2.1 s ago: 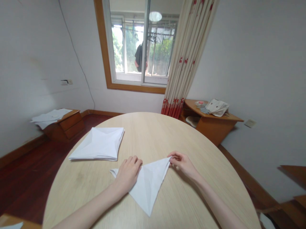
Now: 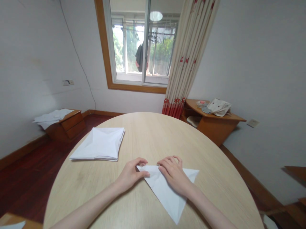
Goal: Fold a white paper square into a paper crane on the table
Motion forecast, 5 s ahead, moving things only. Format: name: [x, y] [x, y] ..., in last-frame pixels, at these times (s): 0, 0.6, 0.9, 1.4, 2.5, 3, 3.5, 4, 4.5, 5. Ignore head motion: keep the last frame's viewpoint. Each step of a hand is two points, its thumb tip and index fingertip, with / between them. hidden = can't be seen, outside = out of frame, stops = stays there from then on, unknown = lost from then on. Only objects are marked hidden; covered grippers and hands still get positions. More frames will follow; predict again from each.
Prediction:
white origami paper sheet: [167, 186] [169, 188] [169, 188] [169, 188] [153, 179] [153, 176] stops
left hand: [149, 173]/[147, 165] [146, 167]/[147, 164] [145, 167]/[148, 164] [142, 163]/[147, 162] [133, 161]/[139, 159] [148, 174]/[146, 162] [149, 175]/[141, 157] [148, 175]/[141, 157] [151, 192]/[153, 163] [147, 192]/[150, 162]
right hand: [161, 165]/[157, 166] [162, 164]/[160, 170] [162, 164]/[160, 171] [161, 164]/[161, 170] [155, 175]/[151, 165] [153, 172]/[149, 162] [154, 172]/[154, 158] [159, 172]/[162, 155] [160, 170]/[163, 153] [161, 171]/[161, 154]

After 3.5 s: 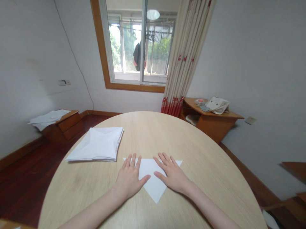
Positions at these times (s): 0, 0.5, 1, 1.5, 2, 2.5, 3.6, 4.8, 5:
white origami paper sheet: [153, 176] [154, 175] [155, 176] [154, 176] [156, 177] [156, 177] [156, 181] [155, 177] [154, 177]
left hand: [149, 175]/[140, 157] [148, 175]/[140, 157] [152, 193]/[153, 163] [147, 193]/[149, 161] [149, 194]/[149, 162] [147, 194]/[149, 163] [139, 165]/[145, 151] [141, 170]/[151, 164] [140, 170]/[150, 163]
right hand: [154, 172]/[154, 158] [159, 172]/[162, 154] [160, 169]/[163, 152] [161, 171]/[160, 153] [164, 192]/[158, 158] [165, 198]/[157, 160] [166, 162]/[163, 152] [163, 167]/[154, 164] [159, 171]/[154, 166]

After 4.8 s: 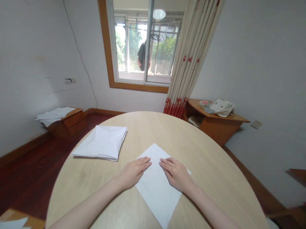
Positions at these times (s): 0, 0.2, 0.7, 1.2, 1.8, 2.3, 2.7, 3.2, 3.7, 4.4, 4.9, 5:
white origami paper sheet: [157, 177] [156, 177] [158, 175] [158, 174] [156, 177] [156, 178] [156, 177] [157, 177] [157, 177] [159, 182] [159, 186] [159, 186]
left hand: [144, 169]/[154, 164] [143, 169]/[153, 163] [148, 178]/[152, 167] [150, 176]/[150, 175] [148, 172]/[147, 170] [146, 171]/[146, 153] [145, 172]/[143, 147] [143, 169]/[143, 145] [139, 165]/[145, 149] [145, 168]/[150, 155] [148, 169]/[152, 170] [149, 169]/[152, 171]
right hand: [165, 168]/[157, 164] [162, 172]/[157, 166] [163, 172]/[156, 163] [164, 167]/[168, 153] [163, 167]/[163, 154] [164, 171]/[164, 152] [165, 170]/[165, 149] [166, 168]/[171, 144] [168, 163]/[170, 145] [175, 160]/[165, 152] [165, 165]/[159, 169] [163, 168]/[158, 171]

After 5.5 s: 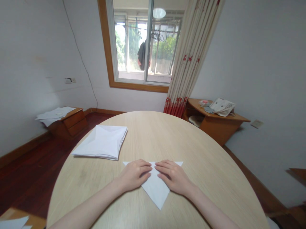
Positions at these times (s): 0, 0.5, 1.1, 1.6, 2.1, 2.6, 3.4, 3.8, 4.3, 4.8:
white origami paper sheet: [156, 180] [156, 173] [156, 173] [157, 174] [156, 173] [157, 172] [158, 171] [157, 175] [156, 173] [155, 170]
left hand: [150, 173]/[154, 171] [153, 176]/[154, 162] [152, 176]/[154, 162] [152, 178]/[151, 160] [150, 192]/[152, 159] [150, 181]/[151, 160] [150, 175]/[149, 158] [140, 161]/[147, 153] [140, 157]/[144, 148] [140, 158]/[144, 146]
right hand: [158, 174]/[153, 168] [158, 169]/[153, 160] [158, 172]/[160, 155] [161, 171]/[163, 154] [161, 170]/[162, 154] [161, 177]/[159, 156] [166, 172]/[161, 157] [168, 164]/[164, 156] [170, 159]/[167, 153] [171, 158]/[168, 148]

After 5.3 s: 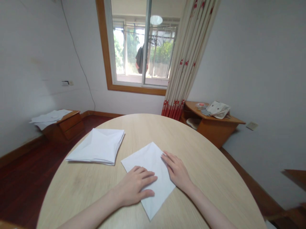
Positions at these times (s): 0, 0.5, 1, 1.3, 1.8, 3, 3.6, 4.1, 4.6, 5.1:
white origami paper sheet: [151, 172] [152, 167] [153, 167] [153, 168] [154, 165] [157, 161] stops
left hand: [156, 194]/[159, 180] [151, 183]/[152, 175] [149, 179]/[147, 167] [149, 186]/[148, 164] [141, 173]/[147, 163] [148, 176]/[144, 178] [146, 174]/[145, 175] [144, 173]/[145, 173] [144, 171]/[147, 168] [142, 169]/[145, 167]
right hand: [169, 165]/[160, 156] [168, 172]/[156, 165] [161, 176]/[154, 173] [159, 182]/[154, 179] [157, 193]/[153, 173] [164, 208]/[155, 174] [179, 199]/[157, 178] [170, 178]/[161, 176] [167, 170]/[167, 168] [167, 165]/[176, 171]

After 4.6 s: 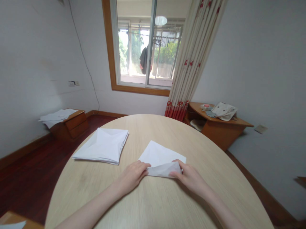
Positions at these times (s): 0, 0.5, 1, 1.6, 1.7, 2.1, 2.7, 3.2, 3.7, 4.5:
white origami paper sheet: [160, 162] [160, 161] [160, 161] [161, 161] [160, 161] [157, 160] [156, 161] [155, 160] [151, 163] [148, 164]
left hand: [147, 171]/[151, 168] [145, 169]/[148, 168] [144, 169]/[147, 168] [144, 170]/[147, 166] [145, 170]/[146, 167] [146, 171]/[146, 168] [148, 176]/[150, 174] [149, 179]/[155, 174] [152, 182]/[157, 173] [152, 184]/[158, 173]
right hand: [170, 171]/[171, 169] [171, 167]/[180, 173] [174, 170]/[182, 174] [175, 165]/[178, 170] [176, 163]/[177, 168] [173, 165]/[170, 155] [163, 173]/[157, 170] [162, 173]/[158, 170] [164, 171]/[157, 165] [164, 166]/[167, 171]

